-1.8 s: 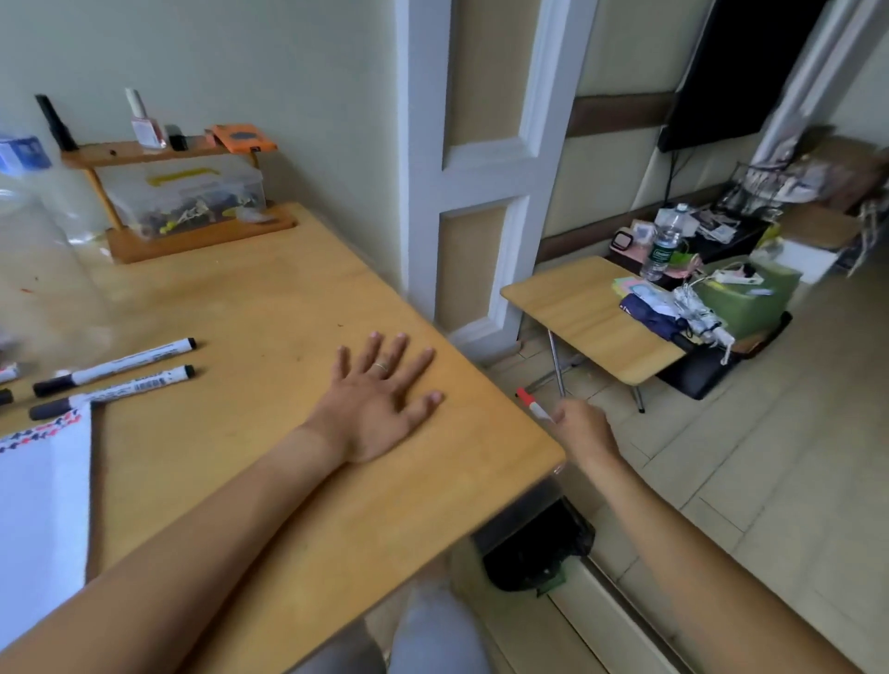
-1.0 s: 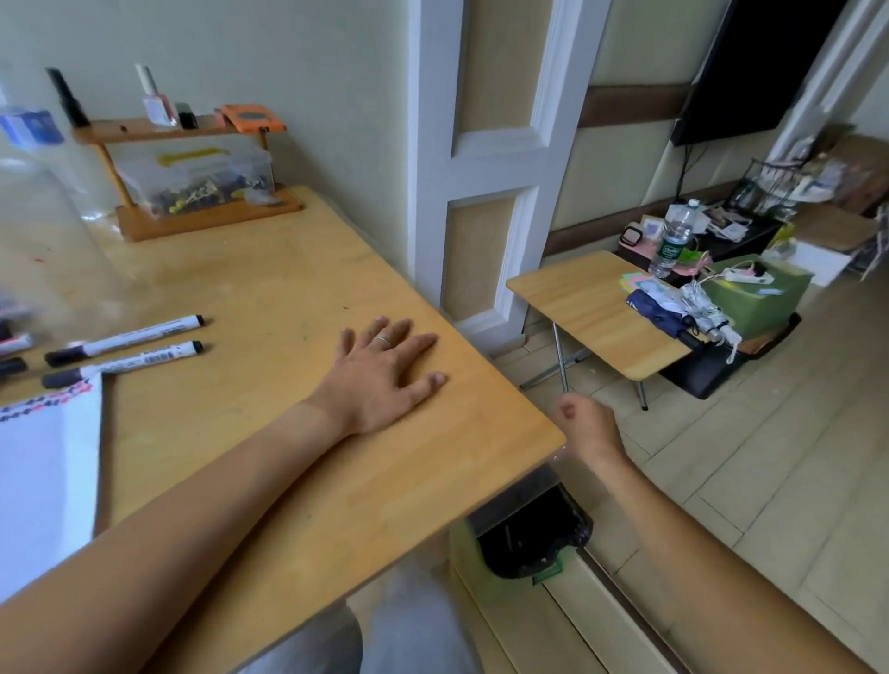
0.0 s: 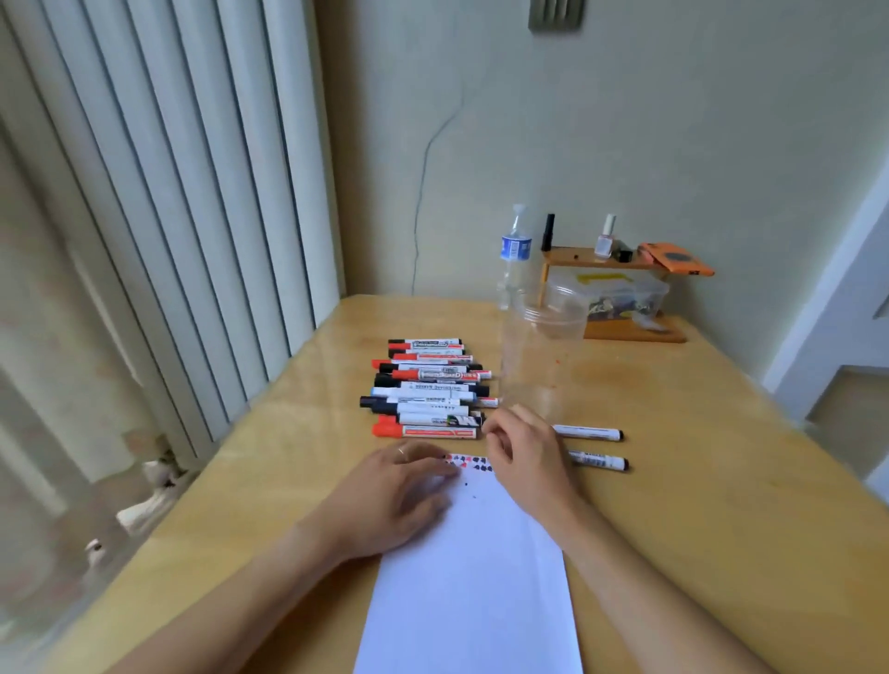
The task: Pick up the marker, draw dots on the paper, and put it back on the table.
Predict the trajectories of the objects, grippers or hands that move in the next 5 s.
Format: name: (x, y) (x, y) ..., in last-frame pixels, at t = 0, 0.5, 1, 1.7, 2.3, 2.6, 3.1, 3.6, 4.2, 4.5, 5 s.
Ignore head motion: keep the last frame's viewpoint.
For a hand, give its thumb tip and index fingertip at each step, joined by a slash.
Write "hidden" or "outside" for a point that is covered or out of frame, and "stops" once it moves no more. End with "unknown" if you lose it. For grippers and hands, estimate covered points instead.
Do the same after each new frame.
red whiteboard marker: (426, 431) (435, 445) (435, 442) (458, 478) (452, 477) (457, 469) (473, 480) (476, 462) (486, 469) (494, 459) (489, 465)
black Expo marker: (439, 420) (439, 420) (437, 430) (436, 451) (458, 454) (447, 452) (432, 431) stops
red marker cap: (386, 429) (394, 448) (394, 441) (438, 474) (435, 467) (429, 458) (413, 452) (414, 462) stops
black marker cap: hidden hidden hidden hidden (491, 455) (489, 448) (486, 435) stops
left hand: (445, 497)/(456, 473) (413, 452)/(412, 450) (400, 447)/(410, 437) (435, 467)/(440, 472) (424, 457)/(433, 464) (420, 451)/(426, 457) (405, 456)/(422, 446) (411, 465)/(435, 445) (414, 470)/(430, 448) stops
right hand: (499, 436)/(491, 439) (500, 440)/(490, 443) (480, 444)/(477, 440) (443, 482)/(445, 468) (431, 477)/(448, 474) (433, 471)/(474, 479) (444, 511)/(457, 479) (481, 436)/(449, 429) (443, 449)/(442, 443) (448, 457)/(461, 463) (451, 479)/(464, 485)

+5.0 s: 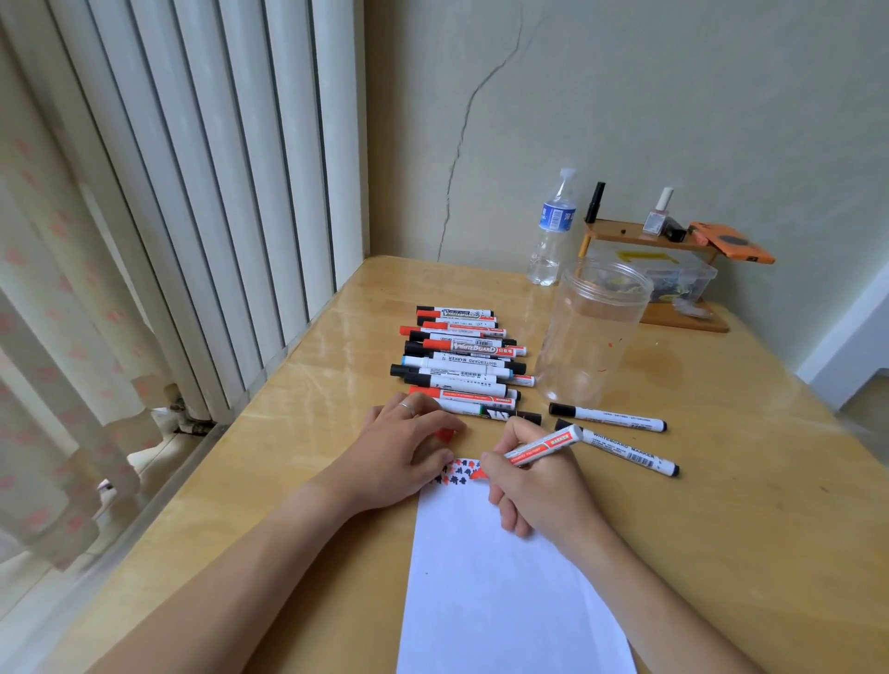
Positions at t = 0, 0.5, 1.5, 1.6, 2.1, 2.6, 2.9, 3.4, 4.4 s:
red whiteboard marker: (532, 449) (530, 449) (532, 446) (538, 445) (539, 442) (519, 437) (509, 442) (505, 458) (525, 447)
red marker cap: (444, 435) (444, 435) (444, 434) (443, 433) (450, 429) (460, 432) (459, 431) (464, 449) (495, 436)
left hand: (449, 449)/(462, 426) (451, 451)/(462, 427) (450, 443)/(462, 419) (438, 433)/(459, 415) (441, 429)/(466, 406) (457, 434)/(474, 413) (460, 427)/(471, 422) (460, 449)/(468, 443) (459, 431)/(462, 403)
right hand: (489, 459)/(505, 468) (487, 462)/(503, 468) (492, 461)/(507, 469) (497, 457)/(509, 465) (491, 435)/(496, 434) (489, 437)/(499, 434) (508, 438)/(491, 425) (489, 461)/(507, 469) (531, 452)/(535, 453)

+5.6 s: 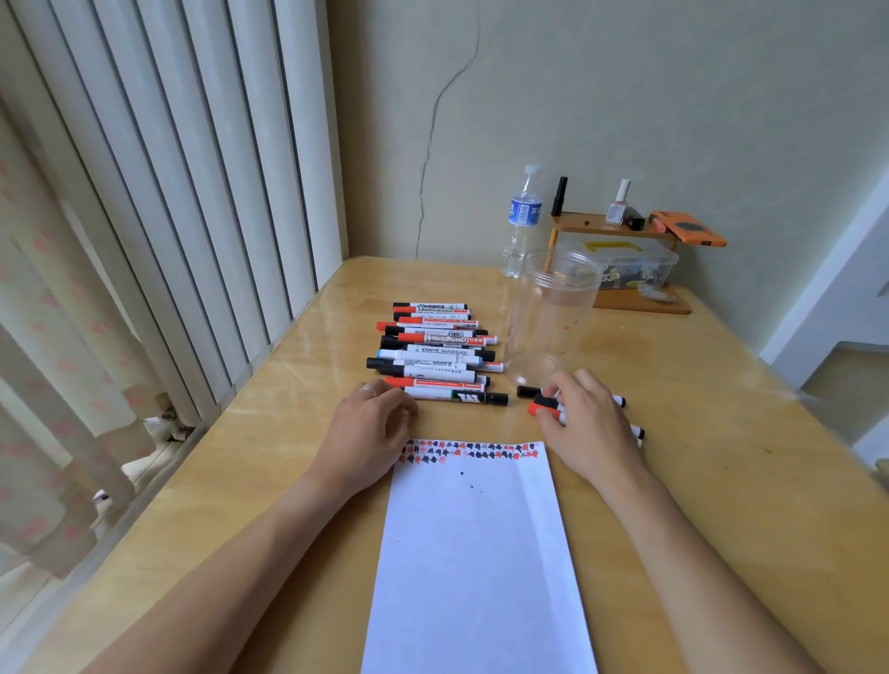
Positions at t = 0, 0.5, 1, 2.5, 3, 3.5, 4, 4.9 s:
red whiteboard marker: (556, 414) (589, 428) stops
black Expo marker: (456, 395) (447, 401) (493, 408) (477, 423) (481, 432) (520, 429) (510, 432) (513, 431)
black marker cap: (497, 399) (478, 407) (454, 429) hidden hidden (411, 411) stops
left hand: (404, 413)/(415, 410) (400, 414)/(413, 410) (428, 418)/(435, 409) (421, 398)/(419, 410) (426, 426)/(441, 398) (436, 457)/(444, 405) (423, 438)/(444, 402) (417, 437)/(442, 402)
right hand: (548, 405)/(548, 396) (482, 403)/(480, 394) (478, 424)/(486, 421) (463, 421)/(482, 426) (494, 420)/(471, 388) (477, 418)/(485, 418) (470, 441)/(478, 447) (474, 442)/(479, 447)

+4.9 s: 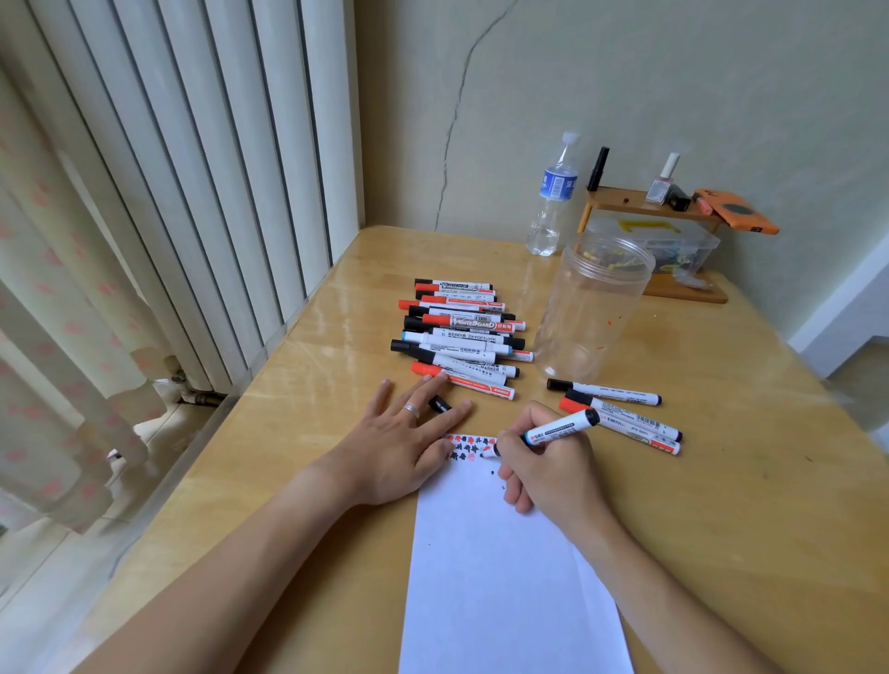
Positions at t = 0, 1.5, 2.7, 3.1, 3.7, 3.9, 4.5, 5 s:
black Expo marker: (547, 431) (522, 425) (494, 433) (501, 435) (880, 479) outside outside hidden
black-capped white marker: (460, 367) (460, 401) stops
black marker cap: (440, 404) (456, 422) (437, 418) (448, 422) (842, 437) outside hidden hidden
left hand: (448, 435)/(471, 395) (464, 426)/(474, 395) (452, 424)/(446, 418) (455, 429)/(454, 424) (780, 543)/(791, 505) outside outside outside
right hand: (506, 440)/(512, 447) (537, 404)/(492, 406) (485, 435)/(492, 430) (493, 432)/(496, 443) outside/(886, 489) outside outside outside

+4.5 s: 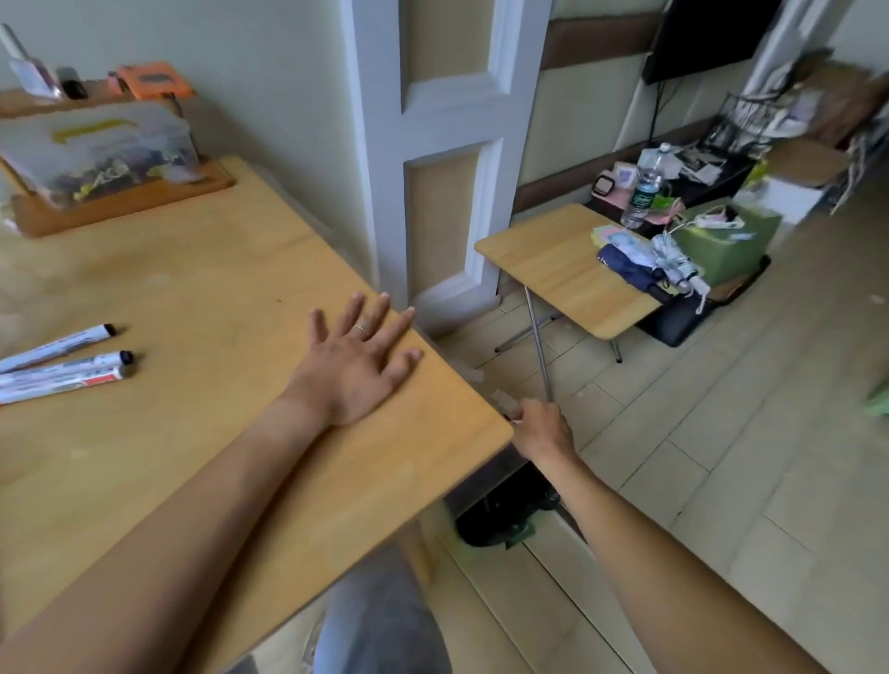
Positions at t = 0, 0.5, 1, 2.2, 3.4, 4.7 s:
left hand: (413, 348)/(410, 304) (408, 348)/(403, 309) (11, 431)/(53, 415) outside outside outside
right hand: (512, 422)/(514, 418) (499, 389)/(502, 393) (231, 330)/(225, 334) outside outside outside

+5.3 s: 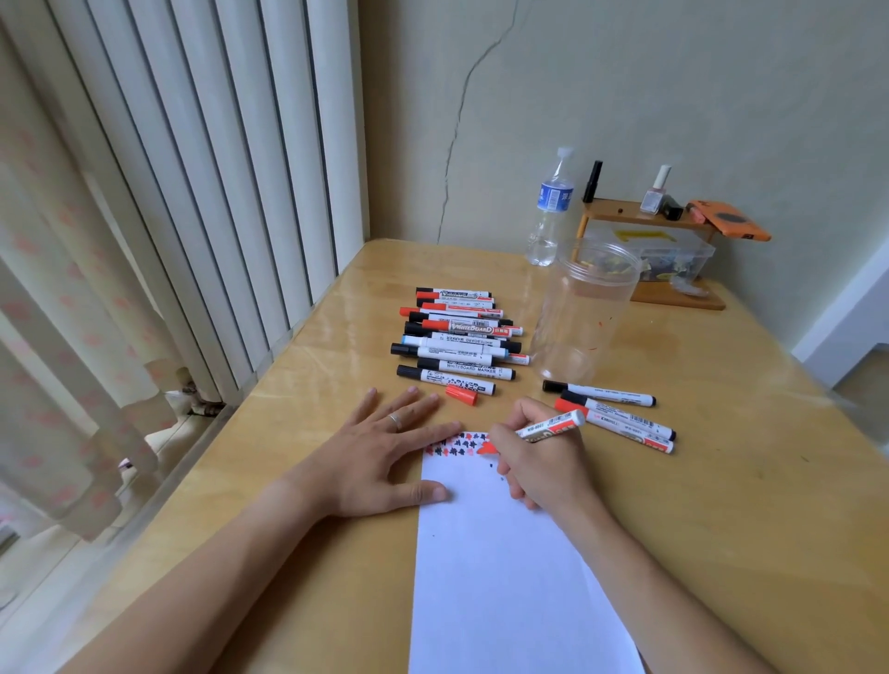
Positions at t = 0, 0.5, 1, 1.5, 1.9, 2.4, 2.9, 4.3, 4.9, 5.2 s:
red whiteboard marker: (536, 431) (532, 431) (531, 430) (535, 430) (541, 426) (535, 422) (507, 426) (497, 432) (557, 418) (564, 413)
red marker cap: (461, 395) (461, 395) (461, 395) (461, 395) (461, 395) (465, 396) (456, 412) (457, 423) (524, 404) (539, 402)
left hand: (446, 489)/(461, 418) (446, 486)/(465, 426) (446, 485)/(465, 427) (447, 484)/(466, 426) (437, 444)/(450, 403) (451, 400)/(466, 391) (439, 412)/(452, 407) (453, 421)/(455, 422) (456, 434)/(456, 414) (446, 430)/(453, 416)
right hand: (499, 435)/(514, 442) (495, 434)/(513, 443) (493, 435)/(512, 444) (498, 433)/(514, 443) (504, 431)/(517, 441) (493, 408)/(497, 410) (476, 416)/(488, 417) (482, 433)/(493, 440) (556, 421)/(564, 418) (552, 423)/(560, 411)

